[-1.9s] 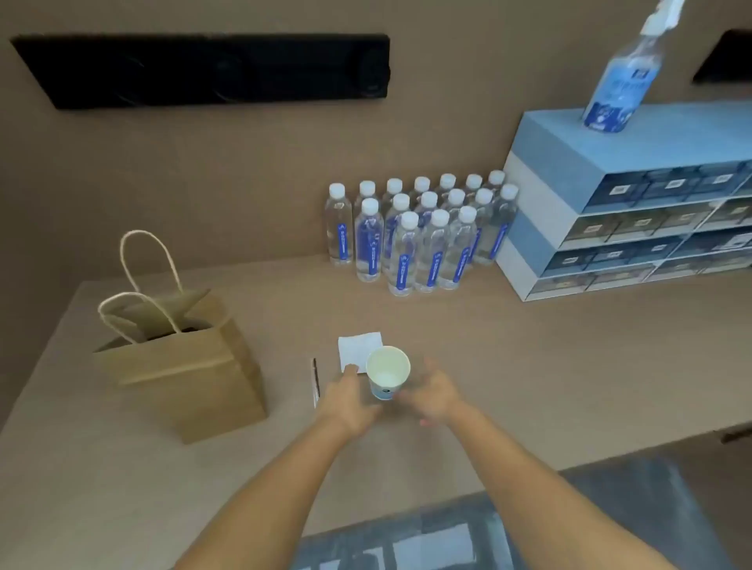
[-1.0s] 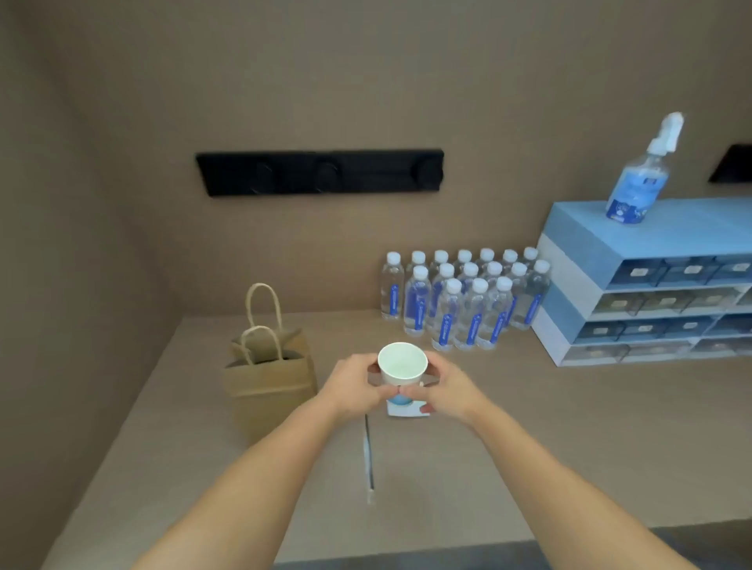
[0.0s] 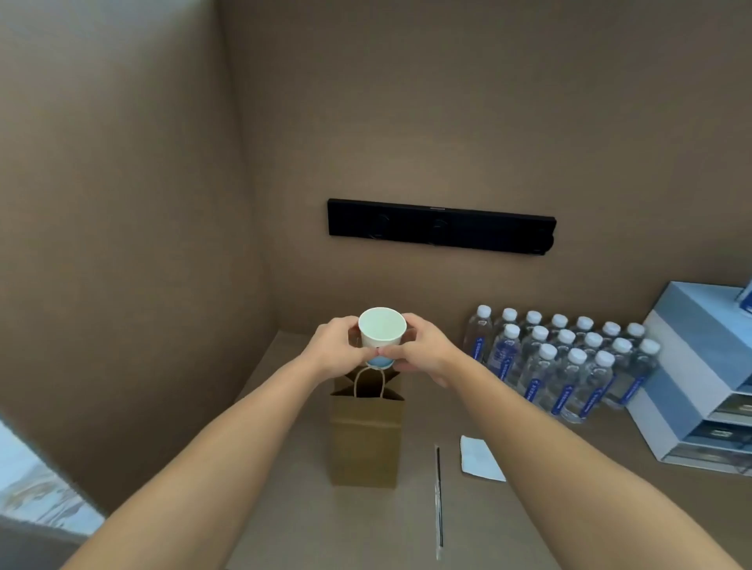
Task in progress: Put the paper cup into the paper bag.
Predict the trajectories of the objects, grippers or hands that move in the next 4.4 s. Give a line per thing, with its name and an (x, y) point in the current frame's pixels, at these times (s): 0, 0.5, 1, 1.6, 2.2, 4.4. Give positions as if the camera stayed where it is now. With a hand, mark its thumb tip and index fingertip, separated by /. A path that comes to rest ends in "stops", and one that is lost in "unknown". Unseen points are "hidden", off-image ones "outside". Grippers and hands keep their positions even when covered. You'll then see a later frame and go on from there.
white and blue paper cup: (382, 335) (371, 358) (365, 358) (365, 363) (358, 364) hidden
left hand: (379, 350)/(372, 328) (369, 372)/(360, 353) (359, 375)/(354, 349) (348, 378)/(347, 356) (317, 378)/(329, 369) (322, 395)/(330, 385)
right hand: (379, 352)/(386, 322) (374, 371)/(378, 348) (358, 366)/(368, 338) (355, 365)/(370, 343) (349, 364)/(359, 341) (341, 408)/(346, 409)

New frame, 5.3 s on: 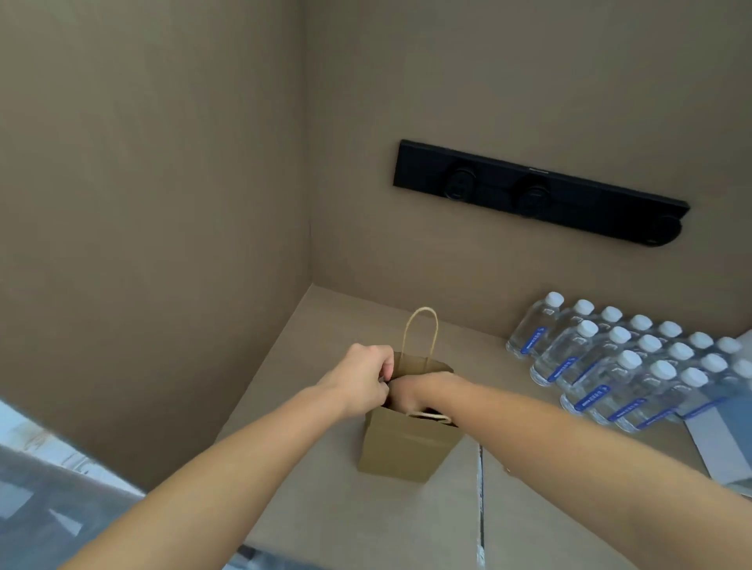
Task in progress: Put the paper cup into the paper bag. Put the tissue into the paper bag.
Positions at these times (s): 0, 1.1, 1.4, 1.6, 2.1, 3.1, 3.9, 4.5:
white folded tissue: (529, 466) (529, 466) (529, 466) (529, 466) (519, 443) (514, 399) (437, 370) (428, 399)
brown paper bag: (409, 425) (431, 424) (425, 416) stops
left hand: (374, 382)/(385, 379) (421, 369)/(425, 368) (389, 350)/(388, 342) (361, 392)/(355, 380) (362, 443)/(337, 417) (360, 437)/(338, 413) stops
right hand: (403, 409)/(405, 419) (472, 373)/(478, 373) (494, 364)/(495, 389) (511, 394)/(516, 421) (502, 452)/(511, 442) (501, 406)/(506, 397) (457, 363)/(462, 366) (432, 383)/(436, 386)

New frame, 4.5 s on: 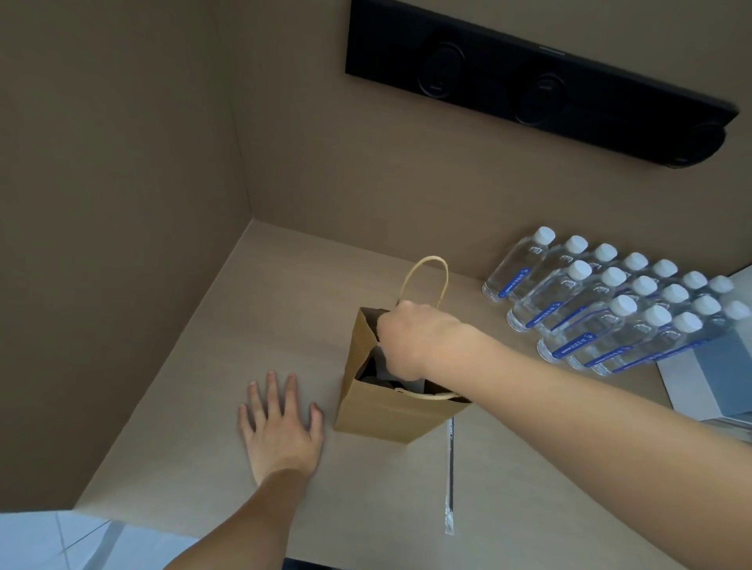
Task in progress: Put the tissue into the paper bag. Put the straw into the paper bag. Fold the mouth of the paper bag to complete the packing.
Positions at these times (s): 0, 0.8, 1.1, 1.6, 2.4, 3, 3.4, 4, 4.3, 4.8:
white folded tissue: (395, 371) hidden hidden (409, 366) (409, 366) (409, 366) (409, 366) (409, 366) (409, 366) hidden
wrapped black straw: (450, 470) (450, 470) (450, 470) (450, 470) (479, 325) (482, 269) (451, 339) (457, 353) hidden hidden
brown paper bag: (394, 385) (402, 377) (394, 379) (401, 372) stops
left hand: (314, 404)/(288, 375) (312, 408)/(290, 382) (312, 405)/(289, 377) (311, 405)/(289, 379) (313, 405)/(289, 379) (312, 404)/(288, 379) (311, 406)/(288, 380) (312, 404)/(288, 376) (313, 404)/(288, 376) (306, 384)/(313, 365)
right hand: (400, 349)/(405, 354) (400, 364)/(400, 367) (407, 351)/(414, 361) (467, 392)/(466, 396) (489, 313)/(494, 307) (490, 251)/(480, 241) (449, 316)/(440, 318) (465, 351)/(437, 348) (483, 356)/(449, 334) (496, 413)/(492, 382)

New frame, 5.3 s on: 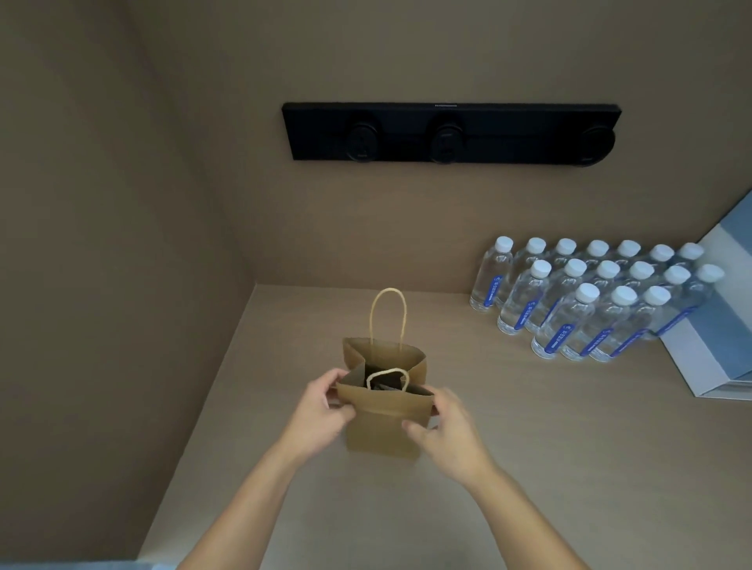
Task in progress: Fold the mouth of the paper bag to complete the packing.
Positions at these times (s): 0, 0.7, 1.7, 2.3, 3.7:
brown paper bag: (384, 400) (388, 413) (387, 411) (380, 433) (385, 349)
left hand: (354, 411)/(364, 388) (351, 408)/(347, 388) (357, 386)/(366, 367) (381, 404)/(387, 395) (360, 319)/(359, 317)
right hand: (404, 423)/(405, 391) (413, 407)/(415, 398) (414, 398)/(416, 372) (383, 411)/(375, 408) (422, 329)/(409, 328)

